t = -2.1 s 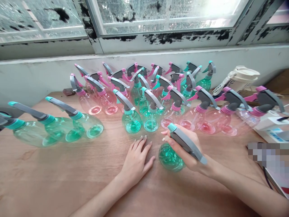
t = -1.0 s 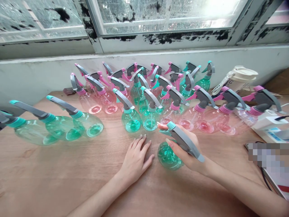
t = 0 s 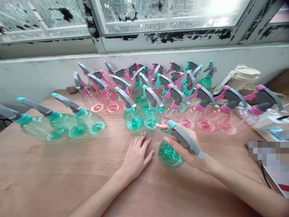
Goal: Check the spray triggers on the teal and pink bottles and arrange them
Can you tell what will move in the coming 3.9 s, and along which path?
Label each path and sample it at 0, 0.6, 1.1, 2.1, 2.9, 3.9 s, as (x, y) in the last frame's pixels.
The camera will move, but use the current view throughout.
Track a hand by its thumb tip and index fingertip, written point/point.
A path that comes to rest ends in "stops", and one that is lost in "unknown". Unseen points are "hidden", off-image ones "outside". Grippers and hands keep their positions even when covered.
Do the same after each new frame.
right hand: (166, 140)/(160, 128) (167, 139)/(163, 136) (167, 140)/(162, 128) (168, 138)/(172, 144) (168, 143)/(160, 131) (169, 144)/(160, 132)

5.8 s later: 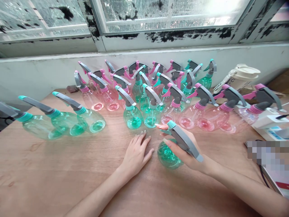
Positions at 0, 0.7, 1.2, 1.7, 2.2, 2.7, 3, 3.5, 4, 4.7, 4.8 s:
teal spray bottle: (172, 149) (172, 149) (157, 152) (118, 151) (113, 129) (111, 119) (111, 118) (110, 115) stops
teal spray bottle: (132, 113) (132, 113) (132, 113) (132, 113) (132, 113) (132, 113) (132, 113) (132, 113) (130, 116) (141, 147) (150, 152)
left hand: (152, 149)/(151, 139) (152, 150)/(151, 139) (150, 164)/(148, 143) (123, 168)/(114, 145) (108, 149)/(105, 135) (100, 145)/(101, 139) (100, 144)/(101, 139) (100, 143)/(101, 139) (99, 144)/(99, 139) (134, 168)/(129, 145) (151, 173)/(145, 142)
right hand: (167, 142)/(160, 128) (164, 140)/(163, 136) (147, 145)/(145, 130) (99, 163)/(108, 141) (105, 131)/(110, 120) (104, 119)/(109, 110) (104, 117)/(109, 108) (117, 125)/(124, 126) (125, 119)/(135, 106) (138, 156)/(146, 141) (147, 165)/(154, 148)

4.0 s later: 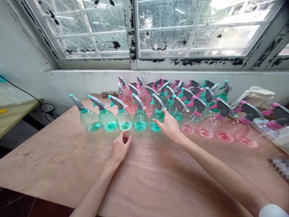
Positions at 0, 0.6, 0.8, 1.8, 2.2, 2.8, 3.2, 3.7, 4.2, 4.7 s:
teal spray bottle: (158, 117) (171, 141) (180, 147) (203, 133) (203, 133) (203, 134) (202, 136) (201, 136) (203, 134) (202, 137)
left hand: (132, 136)/(130, 133) (162, 160)/(158, 141) (178, 168)/(172, 139) (180, 155)/(178, 138) (178, 153)/(176, 139) stops
right hand: (154, 119)/(162, 109) (168, 148)/(175, 137) (178, 155)/(184, 142) (195, 129)/(188, 121) (194, 129)/(190, 125) (193, 128)/(188, 121) (194, 129)/(189, 124) (195, 130)/(190, 122) (194, 126)/(199, 130) (193, 130)/(190, 122)

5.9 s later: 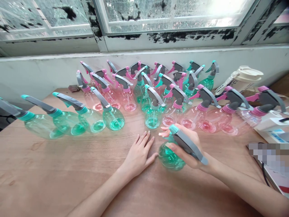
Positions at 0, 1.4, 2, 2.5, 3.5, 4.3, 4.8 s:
teal spray bottle: (174, 151) (172, 148) (172, 149) (172, 149) (173, 150) (172, 151) (156, 142)
left hand: (156, 153)/(155, 139) (153, 150)/(155, 140) (153, 150)/(155, 139) (154, 150)/(155, 141) (153, 150)/(155, 139) (151, 151)/(153, 140) (120, 147)/(123, 141)
right hand: (167, 143)/(165, 139) (165, 139)/(160, 131) (164, 141)/(160, 126) (164, 140)/(161, 130) (164, 140)/(162, 134) (168, 160)/(171, 133) (154, 151)/(157, 137)

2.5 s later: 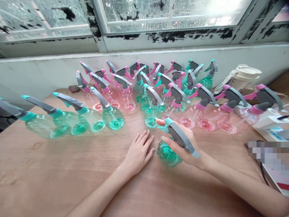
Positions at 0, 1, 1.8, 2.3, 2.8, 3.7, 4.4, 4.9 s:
teal spray bottle: (171, 147) (172, 148) (171, 149) (155, 141) (134, 121) (132, 112) stops
pale teal spray bottle: (152, 112) (152, 112) (152, 112) (152, 112) (152, 112) (152, 112) (153, 121) (167, 147)
left hand: (153, 149)/(155, 140) (153, 148)/(154, 138) (151, 149)/(152, 139) (120, 146)/(123, 140) (110, 143)/(113, 139) (112, 143)/(114, 139) (112, 142)/(113, 138) (117, 144)/(116, 139)
right hand: (163, 138)/(160, 128) (163, 139)/(161, 133) (167, 158)/(169, 132) (154, 150)/(156, 136) (126, 122)/(131, 112) (147, 123)/(152, 117) (147, 124)/(159, 115) (158, 145)/(163, 120)

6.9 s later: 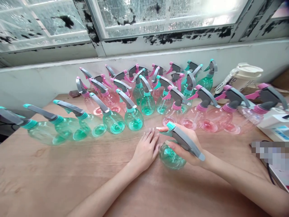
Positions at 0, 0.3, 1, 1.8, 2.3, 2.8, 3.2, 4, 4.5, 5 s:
right hand: (168, 144)/(161, 133) (168, 142)/(161, 129) (167, 140)/(166, 140) (168, 145)/(162, 133) (168, 144)/(163, 134) unknown

